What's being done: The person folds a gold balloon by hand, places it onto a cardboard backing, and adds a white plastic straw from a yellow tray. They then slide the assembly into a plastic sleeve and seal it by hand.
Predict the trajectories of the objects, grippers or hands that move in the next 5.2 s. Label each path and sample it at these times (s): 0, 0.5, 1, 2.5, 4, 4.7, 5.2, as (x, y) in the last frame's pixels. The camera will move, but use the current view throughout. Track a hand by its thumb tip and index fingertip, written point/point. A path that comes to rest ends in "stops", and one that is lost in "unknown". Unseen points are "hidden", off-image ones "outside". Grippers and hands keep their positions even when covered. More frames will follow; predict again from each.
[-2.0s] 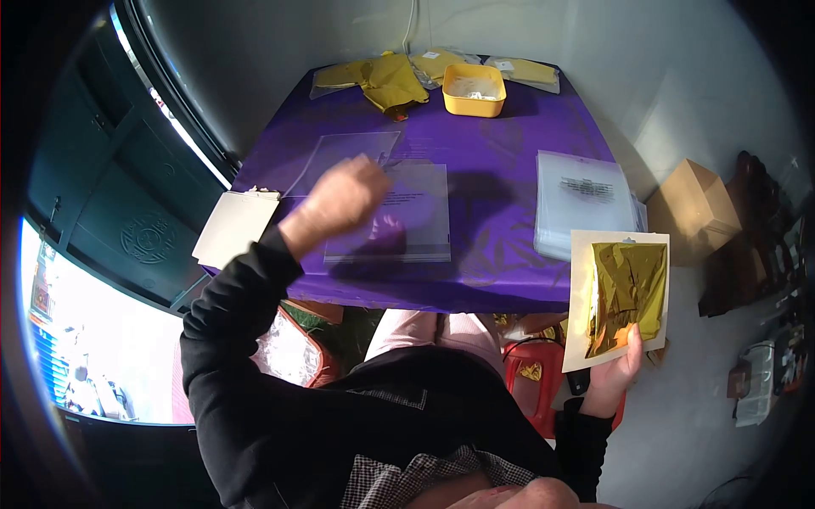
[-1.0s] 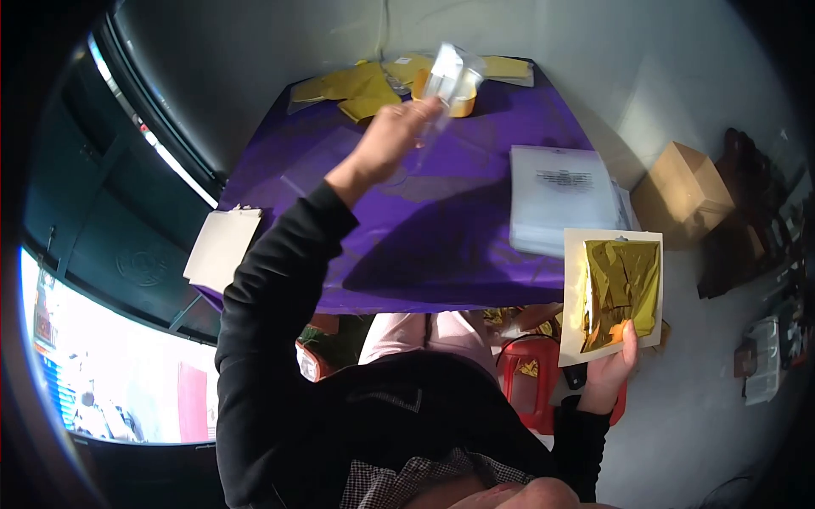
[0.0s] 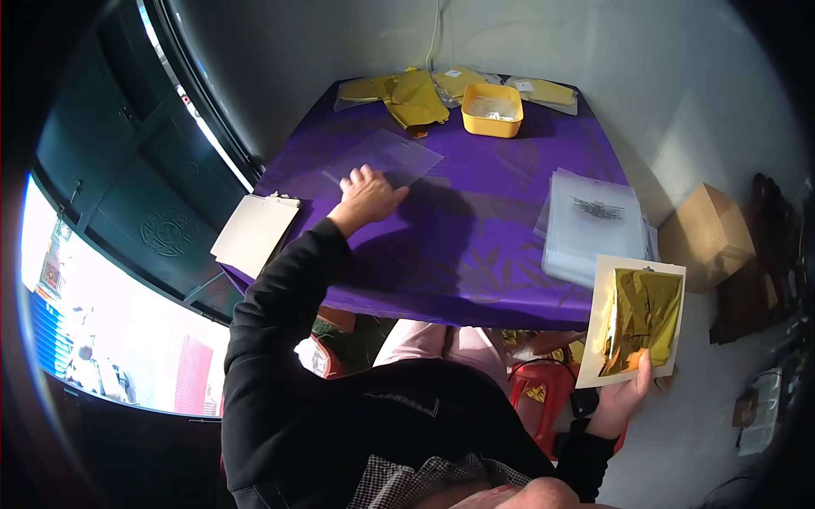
gold foil balloon on cardboard backing: (637, 319) (588, 325) (527, 337) (550, 330) (554, 328) (546, 330) (540, 330)
clear plastic sleeve: (383, 165) (382, 232) (417, 240) (435, 247) (373, 234) (392, 231) (401, 237)
left hand: (403, 190)/(374, 181) (397, 257)/(407, 237) (440, 266)/(427, 249) (460, 282)/(449, 273) (390, 259)/(385, 246) (407, 267)/(396, 255) (403, 272)/(394, 258)
right hand: (648, 355)/(641, 328) (610, 352)/(607, 330) (560, 354)/(565, 325) (583, 351)/(590, 319) (586, 351)/(593, 315) (577, 349)/(585, 316) (574, 351)/(580, 316)

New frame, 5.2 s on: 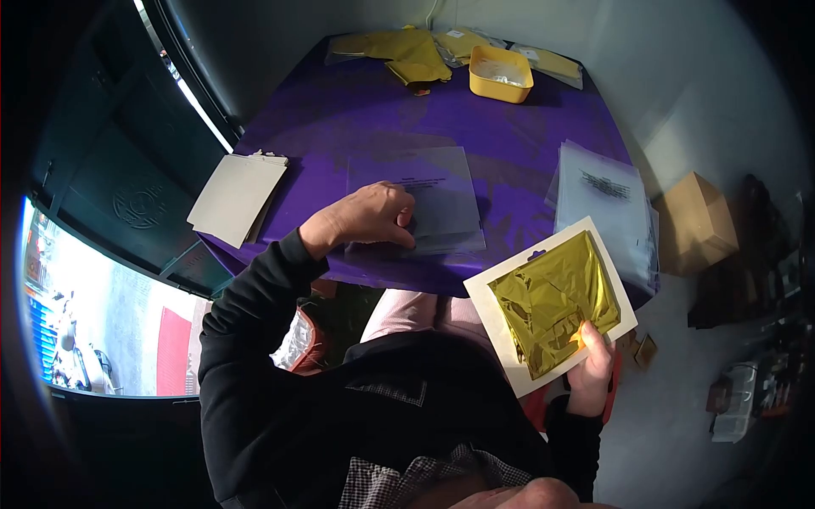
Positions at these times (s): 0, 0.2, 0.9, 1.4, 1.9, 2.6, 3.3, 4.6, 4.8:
gold foil balloon on cardboard backing: (551, 304) (551, 305) (549, 306) (559, 304) (537, 303) (503, 309) (505, 307) (461, 267) (465, 262)
clear plastic sleeve: (416, 200) (418, 202) (420, 201) (429, 207) (444, 221) (434, 227) (447, 225) (433, 179) (444, 180)
left hand: (408, 238)/(397, 222) (411, 239)/(399, 223) (408, 229)/(402, 222) (428, 239)/(419, 233) (471, 250)/(452, 247) (476, 265)/(456, 262) (487, 285)/(481, 267) (408, 254)/(413, 236) (415, 262)/(422, 243)
right hand: (586, 328)/(591, 292) (585, 328)/(588, 294) (584, 330)/(587, 297) (592, 331)/(598, 298) (566, 328)/(577, 299) (536, 324)/(538, 304) (517, 334)/(521, 317) (527, 302)/(519, 305) (536, 295)/(524, 296)

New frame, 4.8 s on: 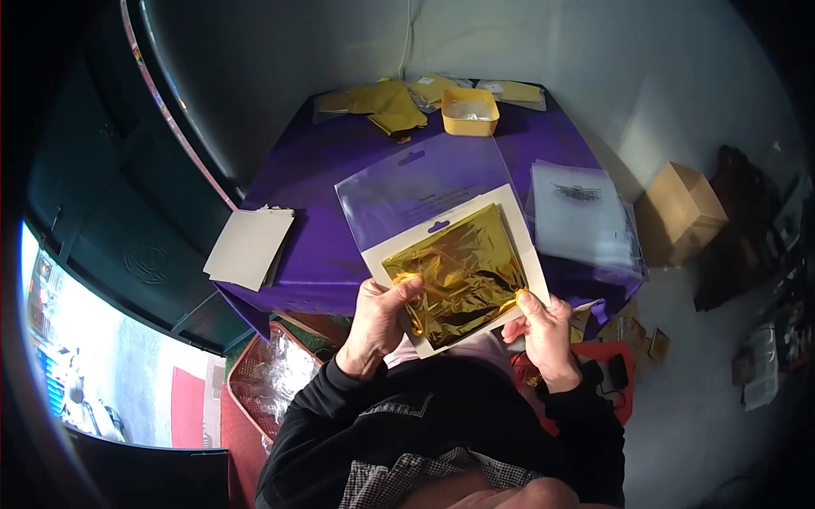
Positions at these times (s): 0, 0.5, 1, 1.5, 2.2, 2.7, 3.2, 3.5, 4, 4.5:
gold foil balloon on cardboard backing: (458, 274) (462, 258) (459, 252) (468, 268) (486, 269) (497, 259) (475, 283) (479, 284) (463, 302) (470, 299)
clear plastic sleeve: (430, 209) (452, 218) (454, 226) (468, 245) (487, 251) (496, 246) (474, 274) (480, 274) (461, 290) (467, 290)
left hand: (416, 278)/(420, 263) (430, 314)/(438, 278) (430, 305)/(442, 298) (428, 309)/(436, 297) (435, 302)/(441, 301) (412, 290)/(393, 268) (414, 308)/(414, 294) (398, 305)/(391, 294) (422, 330)/(428, 321) (439, 332)/(444, 321)
right hand: (526, 293)/(516, 296) (534, 281)/(522, 282) (546, 285)/(522, 296) (527, 307)/(518, 303) (518, 321)/(517, 311) (523, 316)/(521, 303) (514, 325)/(505, 324) (515, 322)/(508, 320) (514, 327)/(503, 324) (515, 338)/(499, 341)

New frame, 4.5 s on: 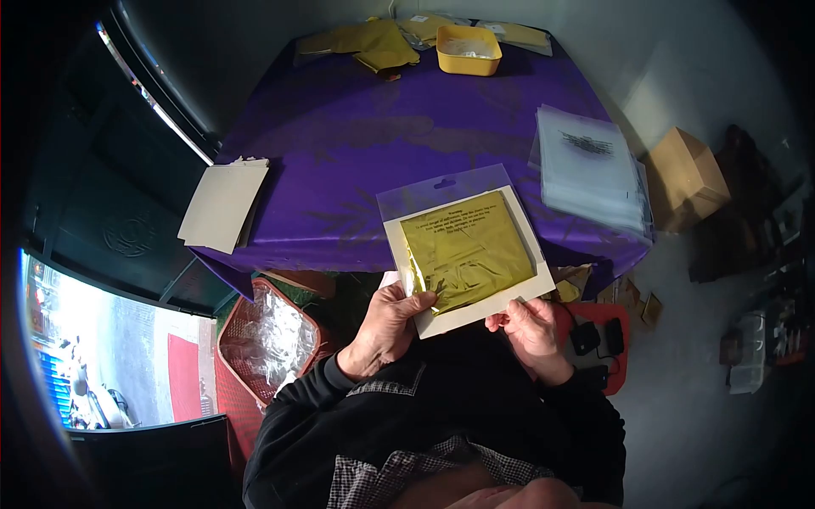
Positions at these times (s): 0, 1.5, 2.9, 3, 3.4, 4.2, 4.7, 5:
gold foil balloon on cardboard backing: (467, 257) (471, 253) (455, 234) (455, 235) (453, 235) stops
clear plastic sleeve: (463, 246) (468, 249) (452, 231) (452, 231) (451, 231) (451, 240) stops
left hand: (432, 294)/(437, 281) (455, 324)/(460, 302) (477, 297)/(481, 261) (476, 296)/(480, 261) (474, 299)/(477, 261) (472, 304)/(477, 256) (471, 305)/(482, 252) (465, 292)/(477, 247)
right hand: (516, 303)/(498, 305) (508, 292)/(500, 300) (489, 301)/(481, 313) (487, 301)/(478, 311) (489, 299)/(475, 310) (486, 302)/(469, 319) (478, 308)/(468, 323) (480, 307)/(461, 325)

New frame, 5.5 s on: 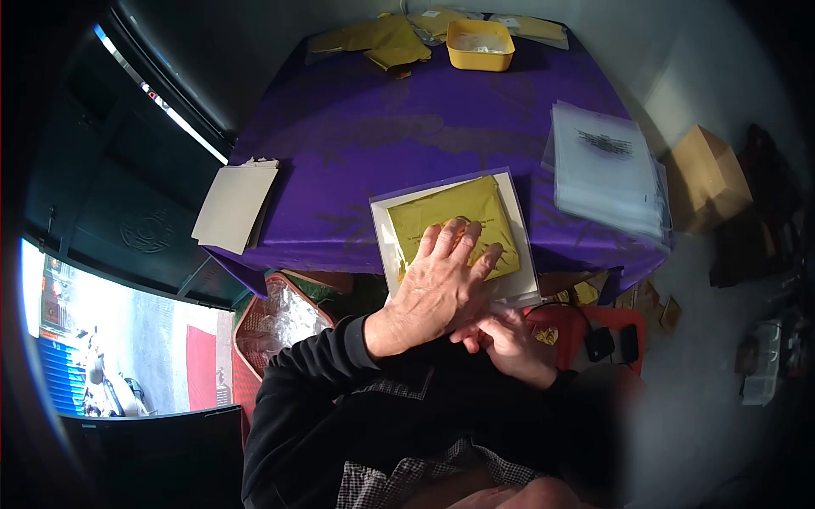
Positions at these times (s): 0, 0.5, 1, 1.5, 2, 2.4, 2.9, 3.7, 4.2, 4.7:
gold foil balloon on cardboard backing: (453, 235) (458, 239) (455, 228) (458, 235) (469, 244) (464, 247) (440, 232) (460, 205) (444, 189) (442, 203)
clear plastic sleeve: (453, 242) (459, 245) (455, 235) (461, 240) (471, 247) (469, 248) (443, 231) (463, 205) (449, 188) (446, 202)
left hand: (483, 294)/(499, 245) (485, 303)/(493, 236) (474, 290)/(493, 239) (481, 297)/(479, 221) (441, 187)/(444, 190) (418, 194)/(427, 204) (387, 175)/(391, 184) (388, 221)/(391, 226) (386, 214)/(400, 195) (388, 235)/(402, 211)
right hand: (482, 309)/(461, 319) (489, 303)/(468, 313) (482, 302)/(466, 329) (491, 299)/(470, 310) (512, 279)/(503, 289) (529, 281)/(518, 278) (516, 259)/(508, 264) (535, 233)/(525, 233) (531, 204)/(511, 211) (529, 225)/(517, 225)

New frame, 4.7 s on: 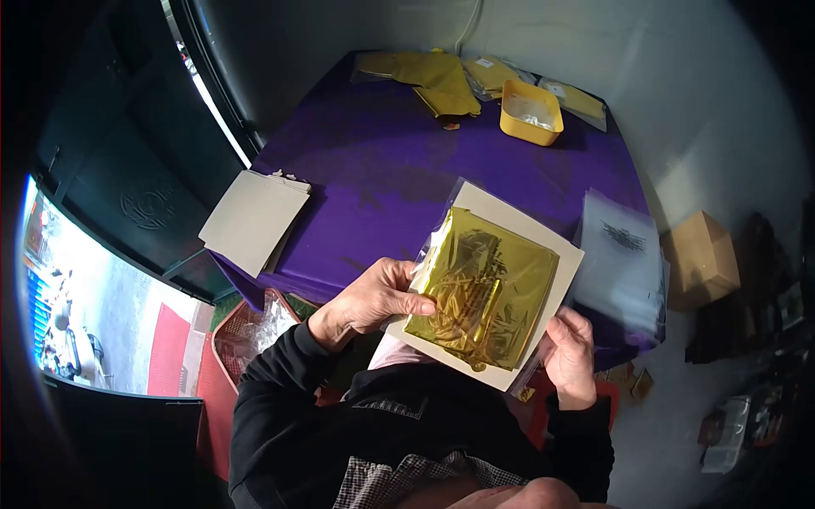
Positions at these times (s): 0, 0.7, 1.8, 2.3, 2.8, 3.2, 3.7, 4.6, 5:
gold foil balloon on cardboard backing: (485, 286) (488, 291) (482, 305) (477, 311) (474, 290) (470, 289) (489, 290) (495, 270) (475, 257)
clear plastic sleeve: (489, 286) (492, 291) (486, 303) (482, 309) (481, 290) (476, 289) (494, 290) (500, 271) (482, 257)
left hand: (433, 310)/(447, 286) (441, 308)/(454, 283) (438, 268)/(438, 264) (437, 259)/(435, 245) (431, 233)/(433, 228) (394, 210)/(447, 230) (411, 232)/(447, 264) (452, 291)/(446, 256) (410, 263)/(415, 250)
right hand: (555, 319)/(543, 315) (554, 324)/(544, 312) (543, 332)/(543, 338) (541, 330)/(537, 336) (523, 346)/(509, 345) (518, 346)/(519, 348) (532, 340)/(538, 348) (537, 334)/(540, 327) (524, 315)/(534, 306)

